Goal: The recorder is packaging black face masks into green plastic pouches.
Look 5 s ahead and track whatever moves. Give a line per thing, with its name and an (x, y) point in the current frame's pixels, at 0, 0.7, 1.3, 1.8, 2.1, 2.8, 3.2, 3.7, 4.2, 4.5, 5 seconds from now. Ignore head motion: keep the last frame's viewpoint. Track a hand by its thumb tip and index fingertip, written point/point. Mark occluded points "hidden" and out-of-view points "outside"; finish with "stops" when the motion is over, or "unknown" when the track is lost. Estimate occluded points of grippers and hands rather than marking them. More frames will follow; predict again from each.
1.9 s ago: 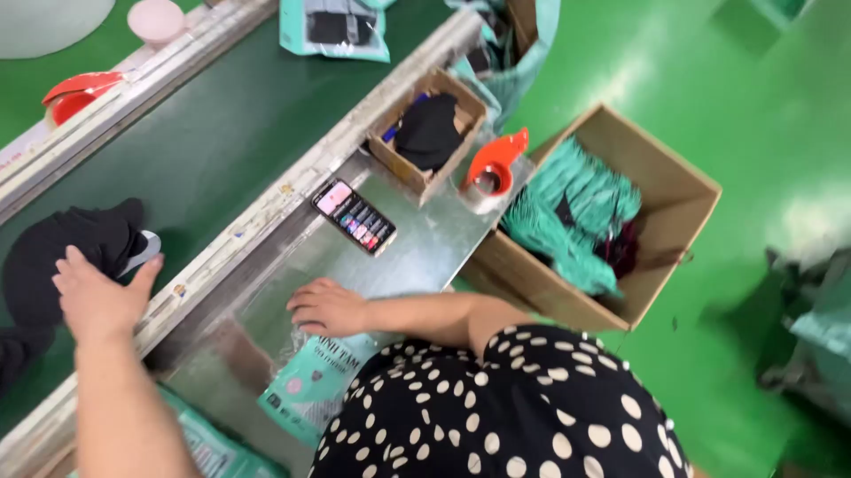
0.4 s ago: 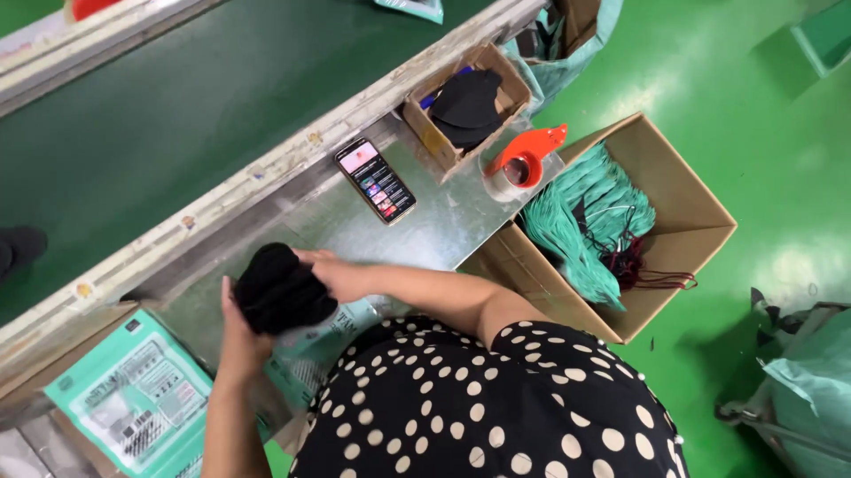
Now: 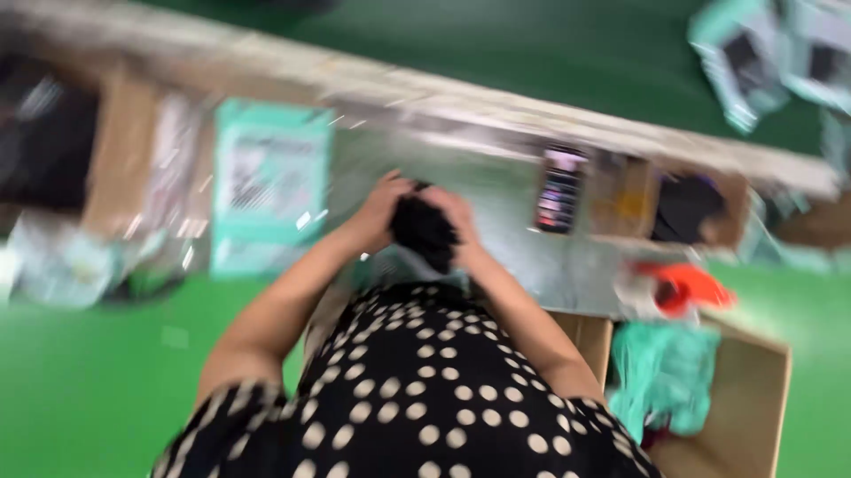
stack of black face masks: (424, 228) (443, 200) (434, 187) (387, 162) (396, 166) (453, 135) hidden hidden hidden hidden hidden
green plastic pouch: (271, 175) (272, 164) (402, 169) (418, 202) (446, 179) (525, 156) hidden hidden hidden hidden hidden
bunch of dark red cords: (683, 426) (683, 426) (683, 426) (683, 426) (683, 426) (683, 426) (683, 426) (683, 426) (611, 401) (605, 380) (623, 385)
left hand: (398, 219)/(408, 190) (301, 129)/(297, 126) (389, 198)/(373, 136) (388, 135)/(382, 139) (393, 124)/(391, 122) (453, 165)/(456, 137) (438, 170)/(447, 133) (453, 194)/(465, 168) (440, 197)/(456, 174) (445, 196)/(463, 174) (441, 201)/(456, 178)
right hand: (428, 225)/(429, 198) (448, 208)/(446, 183) (407, 218)/(408, 196) (394, 195)/(400, 189) (417, 201)/(407, 184) (497, 148)/(491, 150) (698, 369)/(714, 369) (639, 372)/(651, 369) (578, 404)/(585, 407) (625, 423)/(629, 425) (578, 369)/(592, 345)

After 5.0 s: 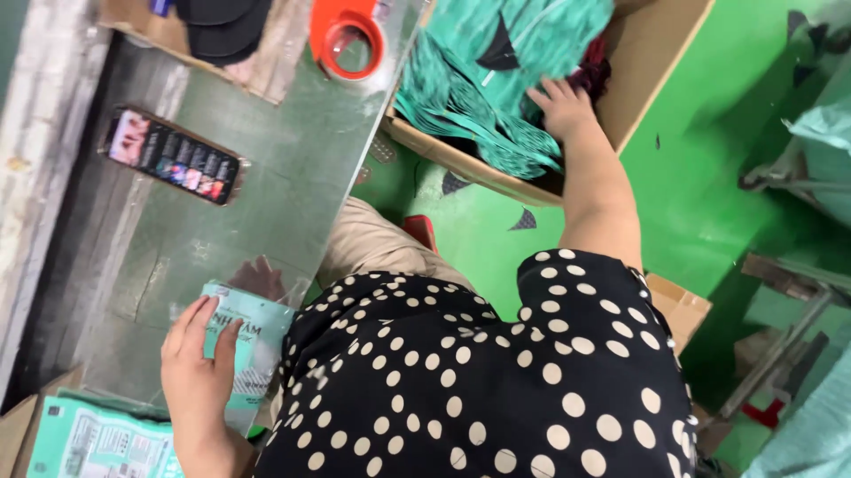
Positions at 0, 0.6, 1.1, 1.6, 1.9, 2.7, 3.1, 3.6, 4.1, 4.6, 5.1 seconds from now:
bunch of dark red cords: (594, 66) (636, 114) stops
stack of black face masks: hidden outside outside (151, 391) (184, 381) (248, 348) (227, 313) (248, 305) (212, 340) (230, 421) (244, 437)
green plastic pouch: (106, 445) (106, 445) (106, 445) (106, 445) (106, 445) (106, 445) (181, 453) (171, 470) outside outside outside
left hand: (236, 322)/(213, 300) (220, 347)/(189, 334) (17, 356)/outside (183, 369)/(144, 359) (267, 359)/(164, 376) (257, 333)/(213, 336) (164, 392)/(150, 401) (160, 393)/(151, 403) (233, 386)/(224, 381) (182, 402)/(188, 400) (212, 395)/(206, 395)
right hand: (548, 113)/(532, 81) outside (279, 277)/(265, 273) (218, 339)/(159, 337) (270, 341)/(184, 325) (266, 308)/(224, 309) (260, 294)/(234, 291) (257, 274)/(243, 266) (232, 330)/(211, 310) (275, 340)/(268, 328) (241, 348)/(223, 340)

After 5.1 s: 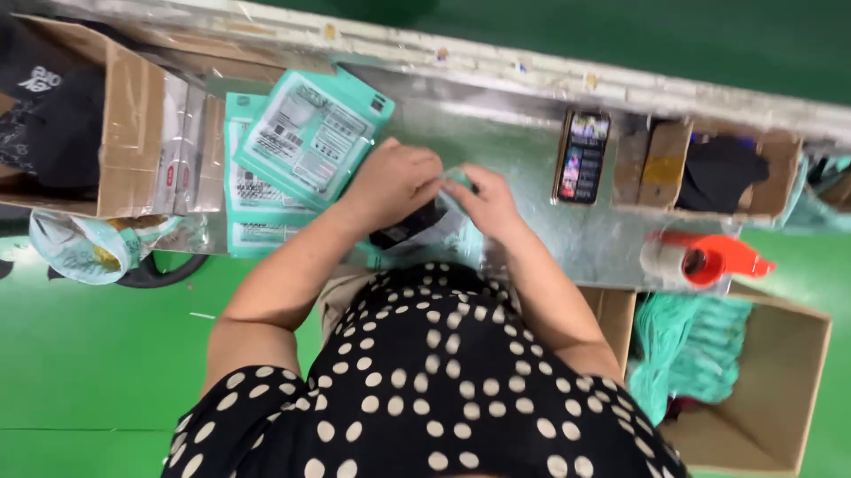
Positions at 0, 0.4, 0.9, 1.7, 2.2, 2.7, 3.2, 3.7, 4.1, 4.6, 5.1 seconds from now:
stack of black face masks: (406, 223) (421, 199) outside stops
green plastic pouch: (423, 216) (441, 196) outside stops
stack of black face masks: hidden hidden outside (455, 181) (482, 165) (468, 178) (479, 171) (479, 176) (481, 168) (413, 210) (421, 217)
green plastic pouch: (314, 137) (314, 137) (314, 137) (314, 137) (326, 150) (326, 149) (324, 149) (326, 140) (368, 148) (415, 212) (431, 212)
left hand: (438, 184)/(433, 178) (430, 162)/(421, 155) outside (439, 182)/(442, 131) (352, 129)/(343, 119) (352, 129)/(330, 109) (341, 121)/(322, 101) (364, 140)/(373, 133) (421, 197)/(439, 187) (441, 164)/(438, 164) (450, 184)/(444, 176)
right hand: (445, 190)/(447, 174) (455, 188)/(463, 187) (521, 172)/(518, 156) (457, 191)/(472, 154) (465, 187)/(471, 168) (469, 192)/(478, 166) (478, 189)/(469, 171) (468, 196)/(473, 182) (450, 198)/(450, 187) (444, 218)/(431, 210) (456, 195)/(455, 188)

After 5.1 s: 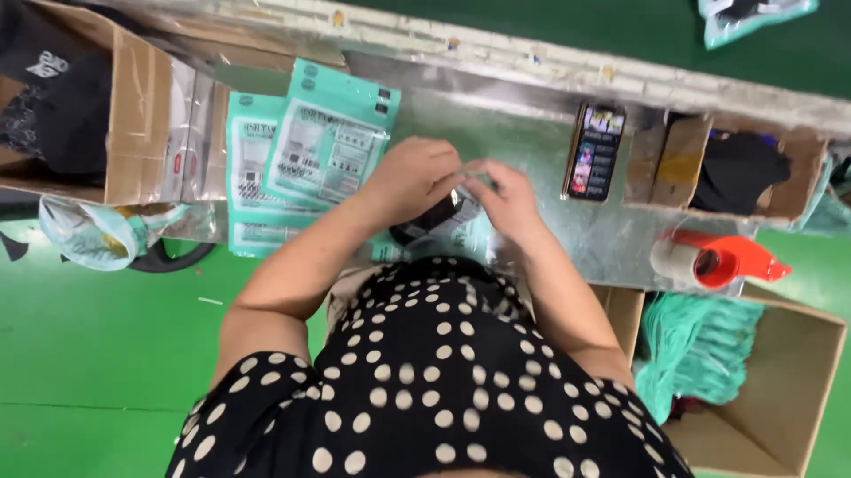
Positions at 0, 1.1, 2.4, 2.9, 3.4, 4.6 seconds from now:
stack of black face masks: (428, 216) (748, 40) stops
green plastic pouch: (439, 215) (733, 18) stops
stack of black face masks: hidden hidden (503, 123) (481, 160) (483, 140) (474, 163)
left hand: (459, 179)/(452, 170) (611, 442)/(638, 438) (465, 150)/(498, 132) outside (411, 128)/(427, 59) (351, 102)/(337, 78)
right hand: (464, 189)/(463, 182) (506, 221)/(502, 216) (495, 135)/(526, 94) (502, 184)/(500, 156) (479, 170)/(525, 120) (480, 177)/(482, 162)

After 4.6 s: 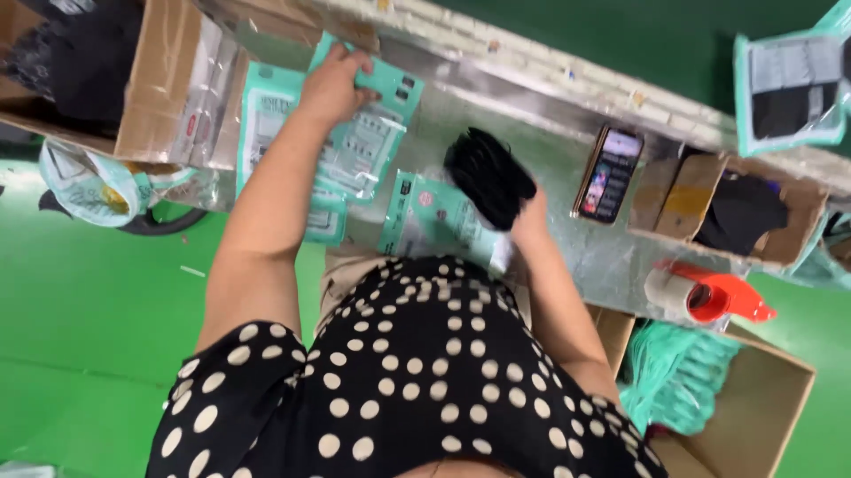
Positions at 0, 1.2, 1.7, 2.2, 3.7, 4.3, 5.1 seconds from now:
stack of black face masks: (489, 177) (478, 153) (430, 183) (435, 189) (792, 18) stops
green plastic pouch: (362, 122) (429, 176) (460, 179) (459, 189) (843, 19) stops
stack of black face masks: hidden hidden hidden hidden outside (498, 155) (486, 176)
left hand: (375, 100)/(365, 75) (433, 123)/(426, 122) (458, 154)/(449, 142) (457, 153)/(447, 145) outside (477, 191)/(483, 105) (393, 89)/(387, 82)
right hand: (493, 192)/(497, 178) (467, 182)/(466, 161) (477, 183)/(492, 158) (477, 177)/(485, 176) (567, 161)/(576, 140) (476, 201)/(548, 133) (497, 186)/(502, 169)

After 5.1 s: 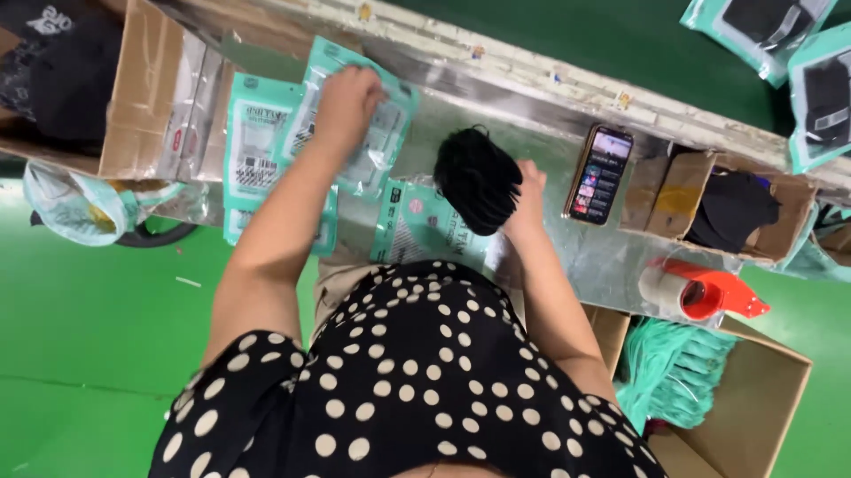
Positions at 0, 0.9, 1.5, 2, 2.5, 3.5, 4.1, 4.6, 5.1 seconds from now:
stack of black face masks: (477, 179) (479, 159) (460, 226) (470, 149) outside stops
green plastic pouch: (352, 119) (424, 194) (449, 216) (490, 145) (783, 29) stops
stack of black face masks: hidden hidden hidden hidden hidden (486, 155) (498, 180) (491, 176) (498, 161)
green plastic pouch: (261, 139) (261, 139) (261, 139) (261, 139) (261, 139) (261, 139) (261, 139) (306, 135) (407, 143)
left hand: (381, 96)/(375, 90) (440, 126)/(432, 128) (466, 181)/(458, 176) (440, 99)/(438, 66) unknown
right hand: (489, 189)/(494, 172) (479, 179)/(474, 164) (470, 187)/(469, 178) (534, 163)/(527, 164) (540, 179)/(542, 166) (466, 197)/(484, 159) (488, 189)/(483, 165) (474, 192)/(481, 167) (463, 185)/(467, 182)

